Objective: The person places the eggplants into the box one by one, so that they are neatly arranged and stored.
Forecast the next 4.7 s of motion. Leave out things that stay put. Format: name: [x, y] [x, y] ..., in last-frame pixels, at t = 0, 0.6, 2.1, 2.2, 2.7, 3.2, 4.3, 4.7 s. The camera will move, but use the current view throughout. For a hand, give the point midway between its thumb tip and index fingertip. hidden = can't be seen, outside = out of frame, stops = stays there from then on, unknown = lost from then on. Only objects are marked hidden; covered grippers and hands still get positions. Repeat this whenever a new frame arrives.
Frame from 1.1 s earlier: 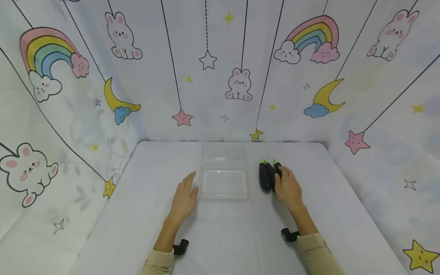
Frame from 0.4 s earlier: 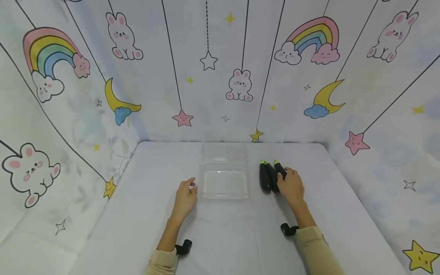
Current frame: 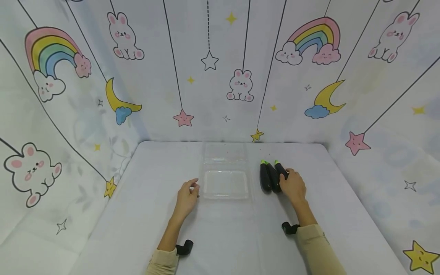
dark purple eggplant with green stem: [283, 172] [282, 171] [272, 163] [270, 162] [254, 161] [244, 161] [230, 166] [227, 167]
right hand: [287, 172] [287, 173] [278, 165] [276, 165] [260, 163] [250, 163] [237, 167] [235, 169]

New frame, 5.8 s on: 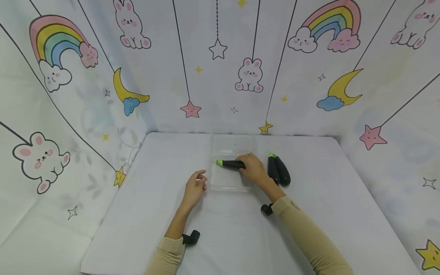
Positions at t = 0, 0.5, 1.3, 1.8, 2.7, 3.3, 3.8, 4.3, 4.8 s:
dark purple eggplant with green stem: [282, 170] [282, 170] [282, 170] [282, 170] [280, 166] [280, 166] [281, 167] [280, 163] [282, 158]
right hand: [239, 165] [238, 163] [255, 157] [264, 157] [280, 162] [283, 165] [285, 167] [287, 164] [291, 161]

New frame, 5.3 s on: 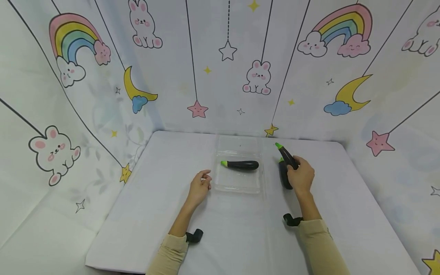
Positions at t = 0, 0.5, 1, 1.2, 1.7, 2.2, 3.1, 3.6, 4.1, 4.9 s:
dark purple eggplant with green stem: [287, 157] [285, 154] [278, 155] [276, 156] [270, 157] [261, 159] [248, 167] [243, 169] [240, 171] [238, 173]
right hand: [294, 161] [291, 157] [285, 158] [283, 158] [277, 159] [268, 162] [254, 169] [250, 172] [248, 173] [245, 175]

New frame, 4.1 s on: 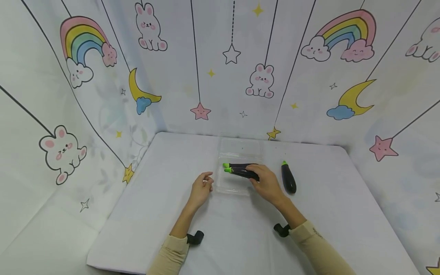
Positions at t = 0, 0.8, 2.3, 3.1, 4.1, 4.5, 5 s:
right hand: [250, 175] [247, 177] [245, 177] [249, 169] [276, 166] [283, 168] [287, 173]

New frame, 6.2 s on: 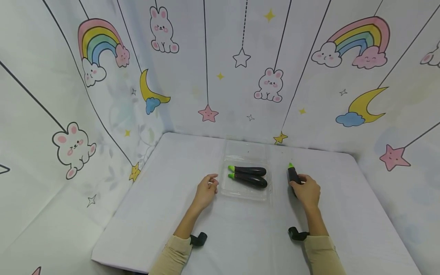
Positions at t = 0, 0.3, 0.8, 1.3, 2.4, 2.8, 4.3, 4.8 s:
dark purple eggplant with green stem: [294, 178] [294, 172] [293, 168] [287, 164] [271, 166] [260, 167] [245, 183] [245, 187]
right hand: [298, 179] [299, 175] [298, 171] [291, 167] [275, 169] [264, 171] [252, 186] [252, 188]

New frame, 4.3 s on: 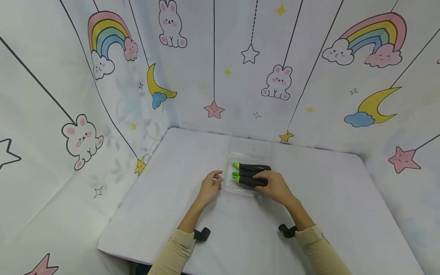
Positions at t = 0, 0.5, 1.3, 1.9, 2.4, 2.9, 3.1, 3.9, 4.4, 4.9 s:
left hand: [223, 176] [223, 175] [228, 157] [230, 153] [230, 154] [230, 155] [230, 156] [228, 157] [228, 155] [223, 162]
right hand: [256, 184] [257, 186] [281, 157] [277, 160] [276, 160] [277, 162] [277, 162] [280, 165] [279, 164] [282, 175]

